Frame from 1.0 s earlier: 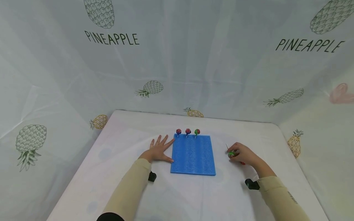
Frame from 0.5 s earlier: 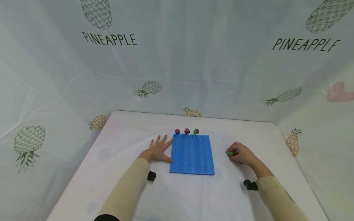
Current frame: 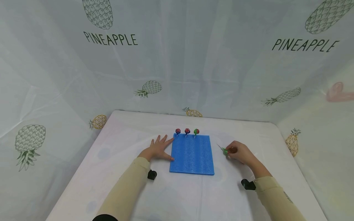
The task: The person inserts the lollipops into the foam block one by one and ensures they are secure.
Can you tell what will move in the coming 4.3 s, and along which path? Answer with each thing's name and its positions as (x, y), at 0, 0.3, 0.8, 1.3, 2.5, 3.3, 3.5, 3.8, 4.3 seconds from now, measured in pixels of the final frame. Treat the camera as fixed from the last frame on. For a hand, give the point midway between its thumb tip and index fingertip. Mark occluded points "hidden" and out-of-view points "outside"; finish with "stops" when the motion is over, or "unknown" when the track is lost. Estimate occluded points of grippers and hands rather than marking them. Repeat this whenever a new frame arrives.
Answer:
green lollipop: (225, 152) (224, 153) (221, 152) (222, 151) (215, 137) (205, 131) stops
right hand: (230, 154) (229, 155) (226, 155) (225, 154) (217, 138) (206, 132) stops

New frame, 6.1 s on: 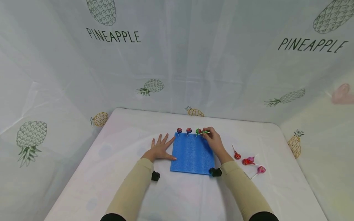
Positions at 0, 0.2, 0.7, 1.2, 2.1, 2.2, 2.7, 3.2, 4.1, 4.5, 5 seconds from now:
red lollipop: (237, 156) (237, 156) (237, 156) (237, 156) (237, 156) (237, 156) (237, 156) (237, 156) (238, 157) (235, 154) (226, 153)
right hand: (205, 132) (205, 133) (203, 134) (205, 134) (208, 134) (210, 135) (222, 145) (235, 155) (238, 161) (235, 158) (225, 157)

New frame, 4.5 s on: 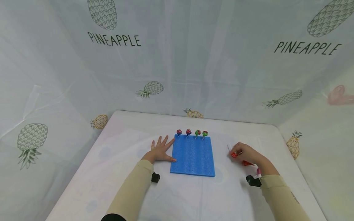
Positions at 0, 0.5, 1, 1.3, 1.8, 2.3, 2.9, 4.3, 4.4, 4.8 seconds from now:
red lollipop: (234, 155) (226, 154) (215, 154) (210, 153) (198, 148) (187, 144) (180, 140) stops
right hand: (234, 159) (225, 158) (214, 158) (209, 156) (198, 150) (187, 146) (179, 141) stops

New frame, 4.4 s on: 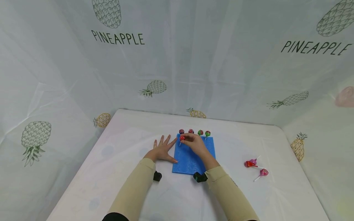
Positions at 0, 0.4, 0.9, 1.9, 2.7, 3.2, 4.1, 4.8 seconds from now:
right hand: (182, 140) (181, 139) (181, 140) (179, 140) (181, 142) (180, 141) (180, 141) (193, 148)

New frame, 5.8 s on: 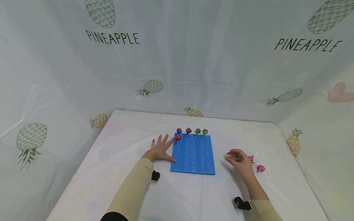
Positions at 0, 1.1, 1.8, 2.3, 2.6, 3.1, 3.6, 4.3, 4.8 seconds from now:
red lollipop: hidden (246, 162) (247, 163) (236, 159) (225, 159) (212, 155) (202, 147) (191, 138) (189, 137)
right hand: (230, 157) (246, 165) (247, 166) (236, 161) (226, 160) (212, 157) (202, 148) (191, 139) (189, 137)

